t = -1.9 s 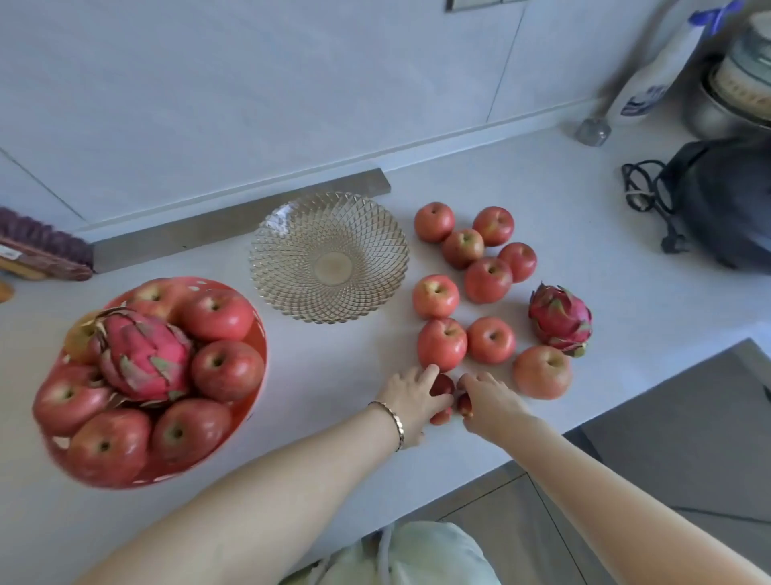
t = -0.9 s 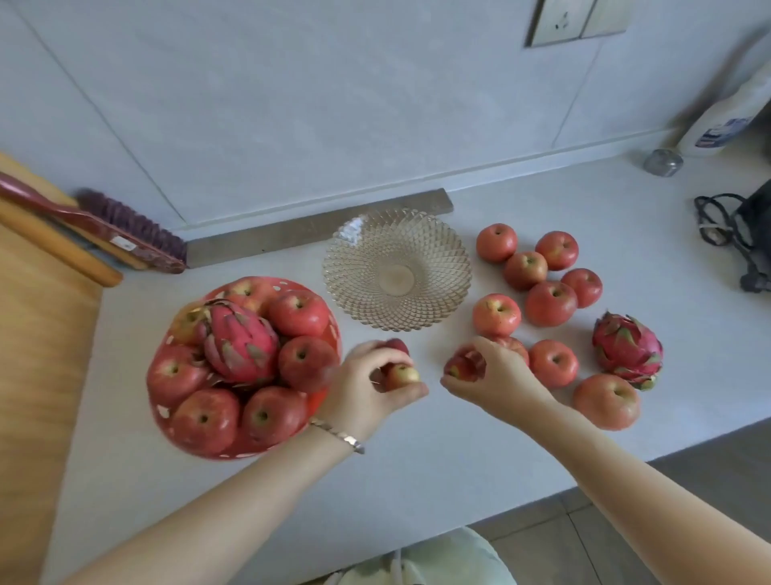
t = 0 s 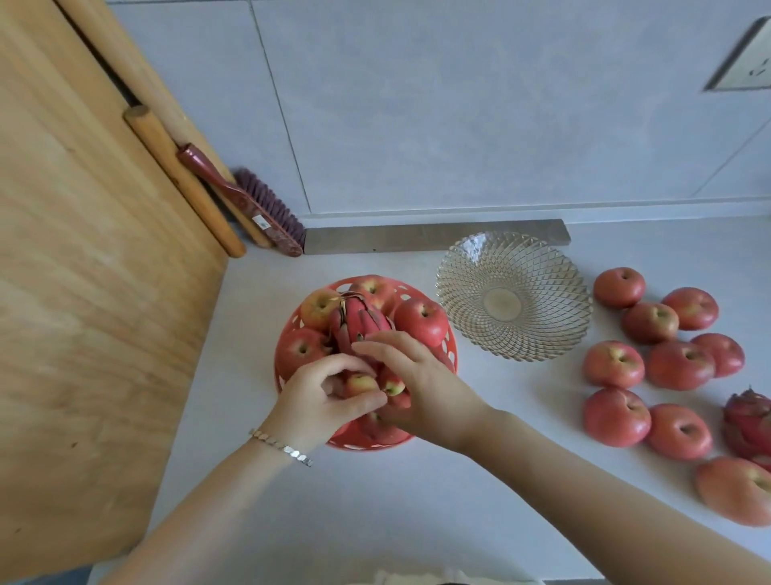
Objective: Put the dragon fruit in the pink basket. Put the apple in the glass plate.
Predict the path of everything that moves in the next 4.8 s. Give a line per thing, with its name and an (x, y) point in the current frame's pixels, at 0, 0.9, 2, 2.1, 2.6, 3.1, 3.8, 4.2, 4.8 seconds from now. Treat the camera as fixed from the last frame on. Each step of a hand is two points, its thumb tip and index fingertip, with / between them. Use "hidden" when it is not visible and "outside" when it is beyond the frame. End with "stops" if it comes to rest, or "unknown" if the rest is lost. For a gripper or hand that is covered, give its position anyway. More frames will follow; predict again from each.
pink fruit basket: (365, 362) (365, 362) (361, 340) (357, 321) (348, 269) stops
patterned glass plate: (512, 297) (512, 297) (512, 297) (512, 297) (512, 297) (512, 297) (512, 300) (517, 331) (517, 380)
red apple: (617, 416) (617, 416) (617, 416) (617, 416) (617, 416) (617, 416) (613, 417) (626, 414) (511, 381)
small yellow-red fruit: (359, 385) (326, 362) (316, 260) stops
small red-green fruits: (393, 385) (393, 379) (370, 266) stops
left hand: (389, 399)/(381, 378) (327, 374)/(322, 347) (303, 363)/(319, 380) (297, 345)/(319, 361) (297, 285)/(322, 295) (424, 364)/(435, 364) (501, 364)/(493, 350) (484, 392)/(501, 385) (465, 428)/(480, 428)
right hand: (374, 402)/(354, 346) (405, 362)/(405, 308) (431, 325)/(411, 345) (424, 304)/(407, 322) (406, 302)/(411, 306) (508, 393)/(498, 387) (618, 437)/(611, 393) (624, 447)/(618, 379) (511, 414)/(497, 351)

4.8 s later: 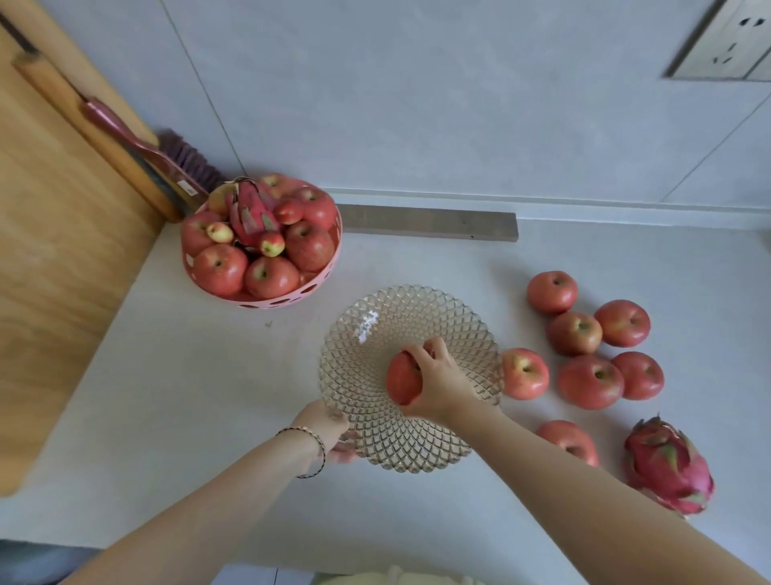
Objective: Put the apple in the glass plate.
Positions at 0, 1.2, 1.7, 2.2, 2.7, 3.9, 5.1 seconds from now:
red apple: (410, 378) (410, 374) (410, 374) (410, 374) (407, 371) (417, 353) (420, 357)
red-yellow apple: (523, 374) (544, 368) (376, 339) (366, 363) (365, 361) (360, 356) (360, 356)
red apple: (590, 382) (593, 382) (478, 374) (461, 373) (475, 376) (464, 375) (466, 373)
left hand: (344, 420)/(355, 422) (536, 399)/(555, 346) (377, 371)/(388, 317) (366, 392)/(383, 335) (370, 393)/(379, 332) (420, 379)/(419, 336) (435, 386)/(431, 332)
right hand: (398, 412)/(400, 346) (577, 405)/(596, 350) (467, 401)/(468, 341) (419, 415)/(423, 340) (396, 401)/(417, 335) (447, 370)/(467, 363) (452, 396)/(468, 342)

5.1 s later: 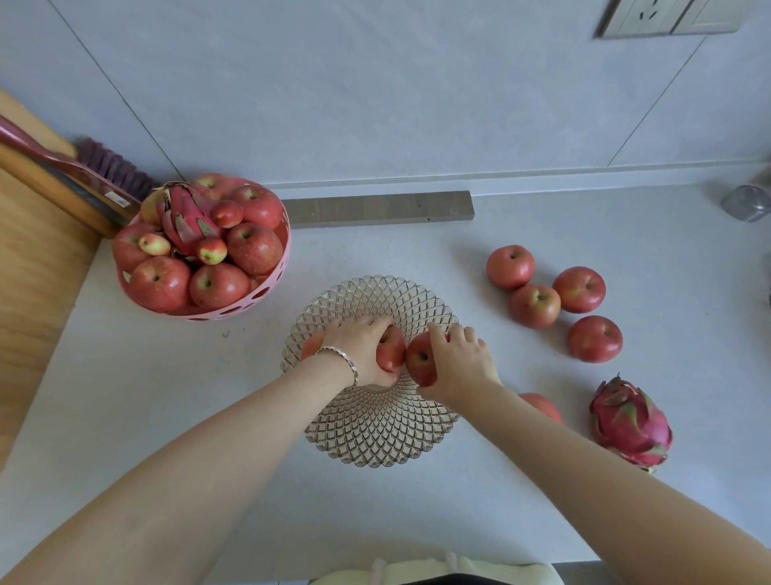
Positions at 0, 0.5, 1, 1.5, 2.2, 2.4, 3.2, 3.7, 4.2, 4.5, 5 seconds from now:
red apple: (540, 410) (539, 407) (538, 404) (457, 427) (350, 409) (345, 413) (347, 414) (348, 405) (346, 405) stops
large orange-red apple: (574, 492) (574, 492) (574, 492) (574, 492) (458, 420) (429, 415) (397, 412) stops
left hand: (401, 376)/(393, 322) (399, 378)/(399, 307) (486, 400)/(497, 343) (475, 421)/(464, 389) (373, 432)/(358, 376) (357, 455)/(348, 394) (357, 435)/(360, 384) (367, 422)/(360, 377) (360, 429)/(357, 381) (361, 426)/(353, 379) (349, 382)/(332, 336)
right hand: (419, 384)/(430, 327) (432, 386)/(463, 311) (509, 426)/(529, 376) (561, 516)/(522, 426) (437, 459)/(443, 389) (404, 445)/(424, 387) (382, 465)/(378, 398) (366, 371)/(369, 329) (366, 370)/(380, 328) (369, 351)/(385, 320) (386, 440)/(416, 337)

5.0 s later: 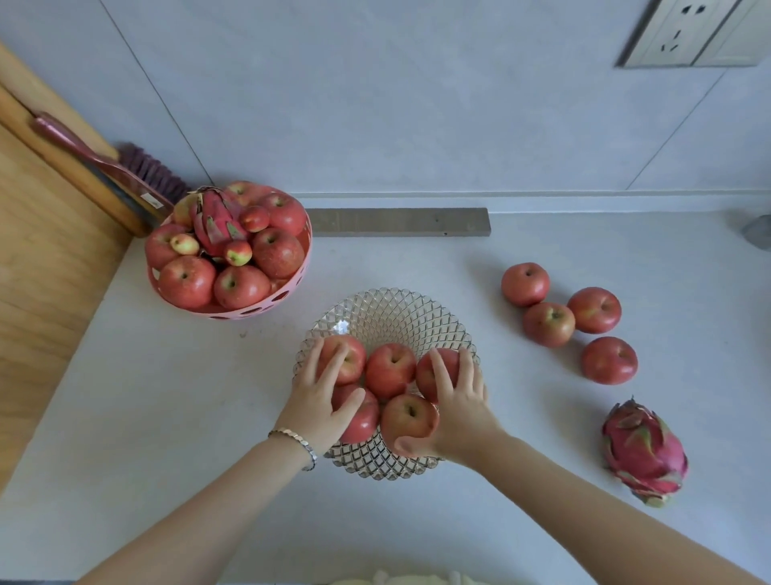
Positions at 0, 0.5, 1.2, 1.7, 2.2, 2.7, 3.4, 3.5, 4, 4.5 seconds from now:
red-yellow apple: (341, 359) (338, 371) (354, 362) (355, 367) (335, 360) stops
red apple: (441, 374) (454, 387) stops
large orange-red apple: (408, 422) (413, 439) stops
red apple with yellow top: (549, 323) (536, 318) (435, 310) (385, 322) (392, 322) (390, 319) (387, 321) (386, 321) (387, 320) (392, 316)
red apple: (525, 283) (525, 283) (525, 283) (525, 283) (525, 283) (509, 288) (431, 334) stops
left hand: (361, 388)/(347, 341) (351, 338)/(326, 309) (369, 322)/(358, 301) (373, 328)/(363, 307) (407, 344)/(400, 298) (407, 341)/(405, 299) (403, 344)/(401, 304) (402, 344)/(400, 303) (400, 345)/(399, 306) (427, 352)/(452, 321)
right hand: (395, 447)/(429, 348) (524, 330)/(539, 291) (420, 333)/(434, 289) (377, 344)/(380, 296) (501, 294)/(492, 269) (491, 309)/(512, 272) (415, 357)/(424, 308) (416, 352)/(427, 308) (423, 347)/(429, 304) (571, 357)/(607, 329)

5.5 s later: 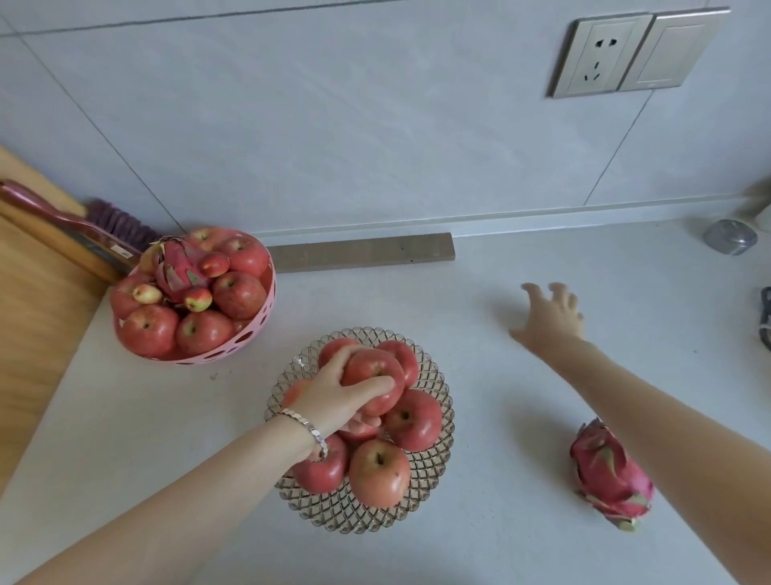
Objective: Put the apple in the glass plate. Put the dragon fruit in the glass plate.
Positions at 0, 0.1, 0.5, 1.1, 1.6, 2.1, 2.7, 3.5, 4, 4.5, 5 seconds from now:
dragon fruit: (612, 474) (612, 474) (612, 474) (612, 474) (612, 474) (612, 474) (612, 474) (592, 469) (385, 414) stops
red apple: (372, 380) (364, 378) (340, 383) (324, 369) (324, 373) (332, 371) (340, 371) stops
red apple: (549, 323) (549, 323) (536, 338) (446, 384) (329, 441) (323, 434) (326, 433) (331, 437) stops
left hand: (397, 381)/(383, 353) (386, 380)/(373, 352) (371, 402)/(352, 360) (344, 388)/(330, 343) (344, 393)/(330, 342) (348, 389)/(344, 338) (336, 382)/(338, 339) (350, 399)/(355, 364) (347, 399)/(357, 360) (347, 398)/(357, 361) (303, 407)/(266, 420)
right hand: (511, 330)/(522, 286) (528, 346)/(534, 308) (519, 351)/(529, 323) (424, 405)/(445, 357) (303, 483)/(323, 407) (305, 467)/(333, 400) (313, 474)/(350, 379) (556, 454)/(596, 428) (352, 400)/(407, 371) (346, 395)/(396, 357) (407, 417)/(418, 447)

